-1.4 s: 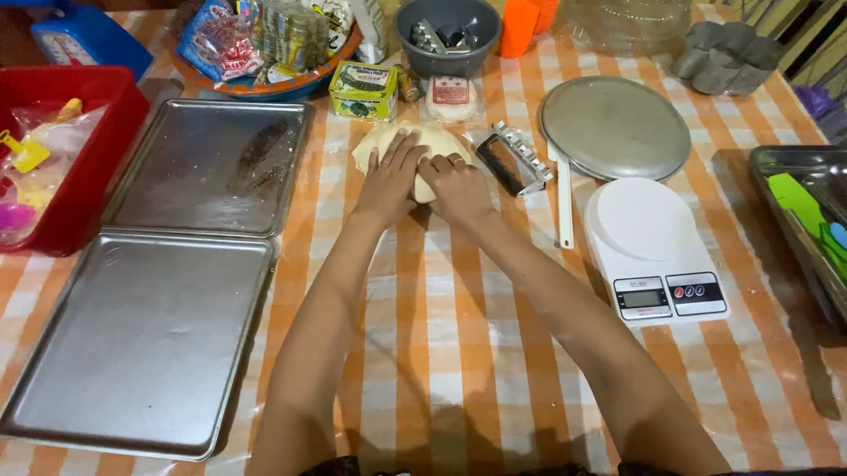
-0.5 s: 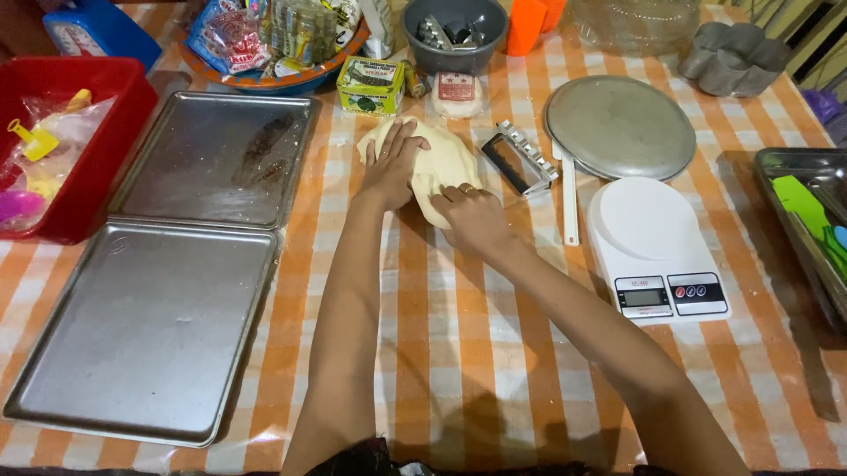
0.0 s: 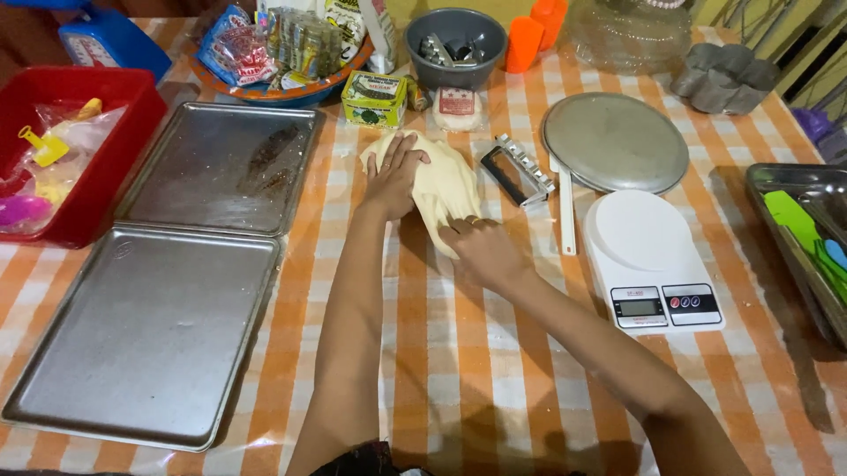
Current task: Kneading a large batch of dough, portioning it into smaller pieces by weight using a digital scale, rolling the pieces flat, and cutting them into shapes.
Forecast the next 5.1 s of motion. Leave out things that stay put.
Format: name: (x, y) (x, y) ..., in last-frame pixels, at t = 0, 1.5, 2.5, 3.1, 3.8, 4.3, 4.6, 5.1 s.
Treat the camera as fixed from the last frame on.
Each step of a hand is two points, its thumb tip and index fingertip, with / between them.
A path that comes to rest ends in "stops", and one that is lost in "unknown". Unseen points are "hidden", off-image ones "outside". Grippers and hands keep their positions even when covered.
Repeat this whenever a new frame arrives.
large mass of pale dough: (430, 182) (436, 189) (430, 185) (431, 185) (416, 175) (410, 177) (395, 184) (393, 185)
white plastic spatula: (565, 200) (565, 200) (549, 205) (560, 208) (511, 188) (494, 115) (437, 108) (436, 128)
left hand: (407, 197)/(424, 165) (412, 197)/(428, 165) (419, 196)/(415, 155) (397, 203)/(402, 170) (452, 212)/(421, 196) (428, 224)/(418, 212) (426, 231)/(419, 218) (427, 234)/(419, 225)
right hand: (459, 253)/(447, 240) (582, 158)/(585, 148) (542, 169)/(571, 181) (547, 190)/(559, 184) (492, 187)/(497, 194) (433, 166)/(463, 157) (417, 180)/(428, 164) (401, 194)/(417, 178)

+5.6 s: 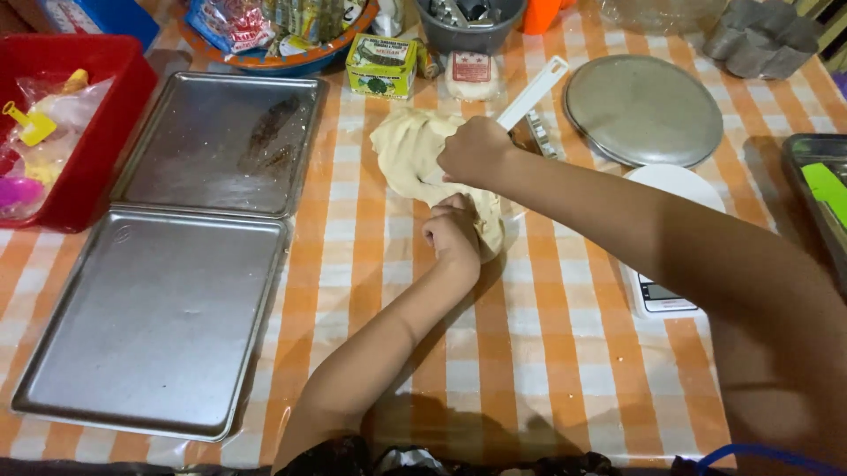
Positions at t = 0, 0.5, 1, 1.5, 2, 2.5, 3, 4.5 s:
white plastic spatula: (503, 122) (541, 135) (587, 147) (724, 164) (654, 153) (544, 123) (550, 155) (511, 118)
left hand: (449, 221)/(447, 211) (448, 223)/(445, 217) (447, 226)/(443, 220) (557, 228)/(481, 170) (490, 215)/(482, 206) (517, 231)/(499, 208) (501, 226)/(489, 205) (463, 258)/(480, 229)
right hand: (449, 178)/(474, 168) (486, 187)/(507, 175) (520, 194)/(549, 186) (612, 195)/(652, 193) (560, 182)/(570, 168) (508, 161)/(509, 170) (493, 183)/(500, 182) (465, 175)/(471, 165)

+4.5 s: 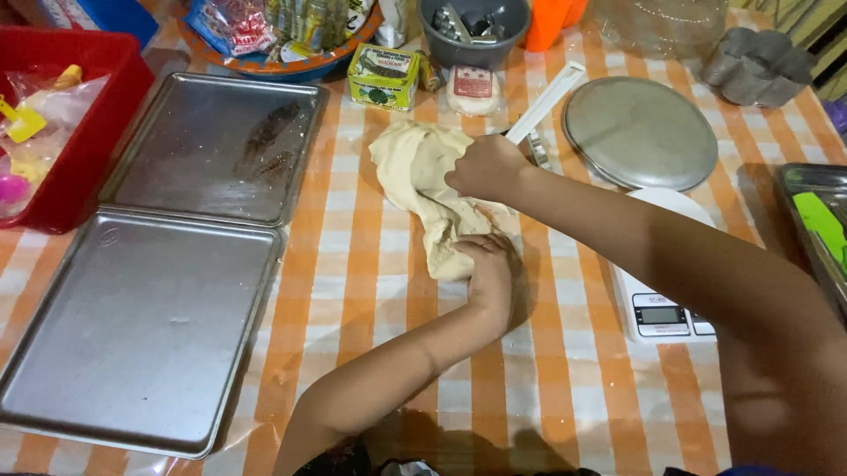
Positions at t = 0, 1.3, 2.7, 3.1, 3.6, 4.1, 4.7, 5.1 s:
large mass of pale dough: (421, 172) (434, 171) (421, 169) (411, 164) (421, 163) (387, 151) (383, 159) (390, 156)
white plastic spatula: (513, 136) (620, 197) (533, 144) (484, 162) (542, 143) (436, 125) (459, 128) (461, 142)
left hand: (461, 275)/(480, 247) (481, 225)/(481, 208) (478, 240)/(474, 241) (488, 249)/(474, 245) (487, 244)/(470, 249) (480, 256)/(473, 258) stops
right hand: (465, 191)/(472, 181) (532, 221)/(541, 206) (464, 190)/(466, 175) (441, 197)/(449, 194) (477, 195)/(485, 184) (414, 181)/(416, 183) (418, 185)/(423, 177) (420, 193)/(425, 183)

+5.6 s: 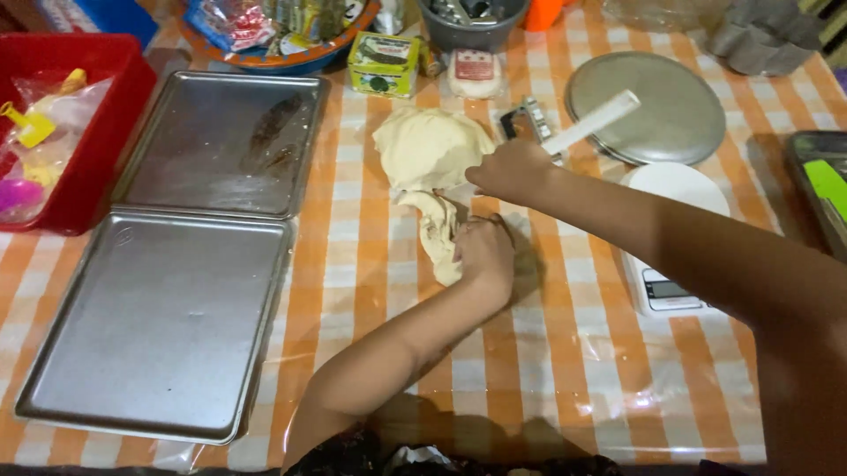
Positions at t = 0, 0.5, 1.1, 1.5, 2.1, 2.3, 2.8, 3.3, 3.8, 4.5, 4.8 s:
round portion of dough: hidden (449, 263) (505, 182) (508, 189) (497, 203) (483, 191) (488, 193) (482, 186) (476, 183) (496, 181) (540, 192)
white plastic spatula: (543, 151) (534, 258) (585, 277) stops
white digital kitchen scale: (680, 238) (680, 238) (680, 238) (680, 238) (680, 238) (680, 238) (686, 238) (690, 240) (629, 239) (492, 304) (492, 304)
left hand: (488, 232)/(482, 241) (443, 257)/(452, 217) (511, 199)/(511, 155) (498, 185)/(484, 156) (495, 161)/(502, 173) (470, 150)/(480, 159) (478, 150)/(490, 159) (467, 146)/(486, 152) (460, 142)/(477, 143) (483, 138)/(503, 142) (498, 154)/(530, 136)
right hand: (487, 196)/(492, 182) (498, 269)/(497, 220) (534, 141)/(494, 144) (498, 170)/(492, 175) (534, 179)/(562, 110) (692, 182)/(726, 145) (716, 274)/(747, 240) (738, 253)/(761, 230) (673, 247)/(688, 227) (556, 294)/(552, 249) (535, 238)/(590, 160)

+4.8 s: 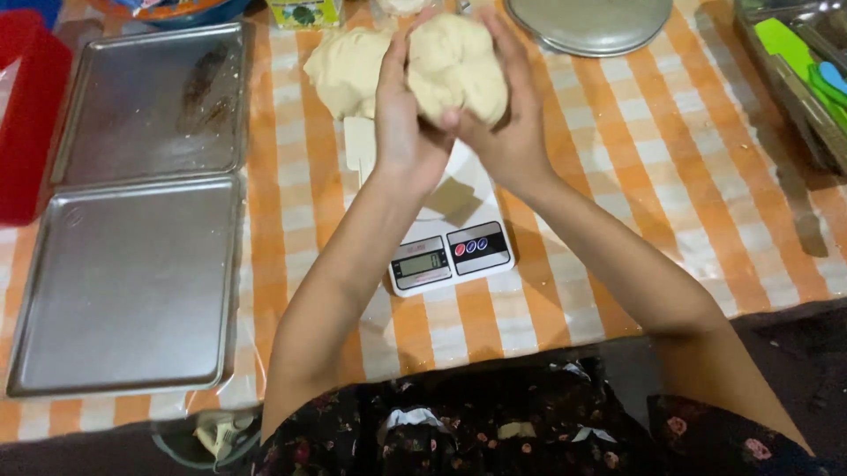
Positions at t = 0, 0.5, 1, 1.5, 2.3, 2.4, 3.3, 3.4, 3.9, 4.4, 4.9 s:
round portion of dough: (455, 71) (448, 110) (425, 144) (421, 170) (427, 167) (427, 167) (429, 166) (424, 173) (425, 169) (421, 174) (426, 178)
left hand: (400, 33)/(432, 9) (406, 123)/(410, 68) (412, 156)/(392, 118) (398, 165)/(397, 148) (302, 142)/(309, 130) (301, 140)/(308, 131) (439, 211)/(423, 155) (436, 200)/(419, 154) (415, 187)/(413, 168) (414, 183)/(410, 176) (420, 196)/(415, 198)
right hand: (447, 112)/(490, 17) (435, 161)/(450, 60) (413, 168)/(420, 93) (435, 171)/(417, 130) (549, 82)/(531, 67) (547, 84)/(531, 68) (423, 173)/(430, 119) (412, 203)/(402, 148) (417, 189)/(404, 153) (413, 176)/(413, 162) (405, 172)/(413, 161)

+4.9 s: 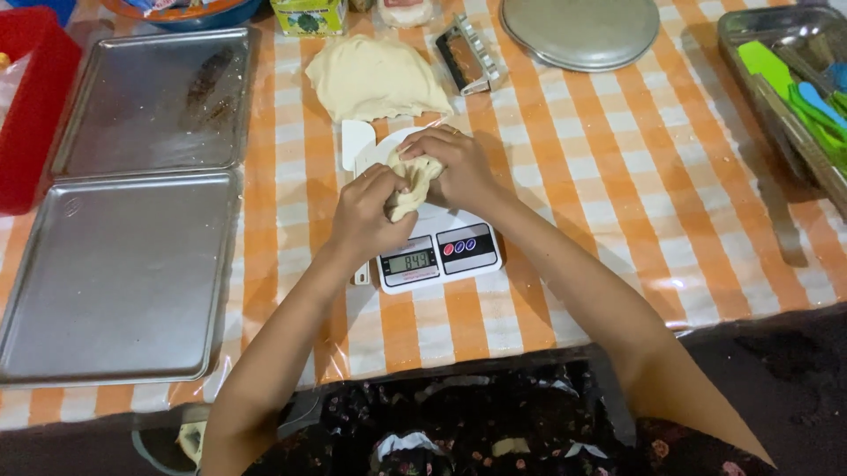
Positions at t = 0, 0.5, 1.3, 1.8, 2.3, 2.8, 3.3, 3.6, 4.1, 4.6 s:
round portion of dough: (416, 178) (420, 156) (432, 165) (425, 167) (427, 170) (442, 166) stops
small lump of dough: hidden (383, 210) (322, 15) (381, 51) (372, 54) (376, 60) stops
left hand: (409, 196)/(403, 197) (387, 206)/(388, 200) (318, 23)/(314, 2) (381, 57)/(394, 50) (379, 67)/(339, 12) (361, 65)/(354, 41) (401, 166)/(387, 134) (333, 155)/(330, 124) (335, 154)/(344, 133) (338, 155)/(344, 132)
right hand: (395, 172)/(404, 162) (400, 159)/(412, 142) (418, 186)/(418, 152) (452, 193)/(413, 121) (432, 213)/(413, 128) (442, 191)/(455, 101) (422, 225)/(427, 120) (491, 103)/(504, 68) (492, 106)/(501, 87) (489, 108)/(497, 84)

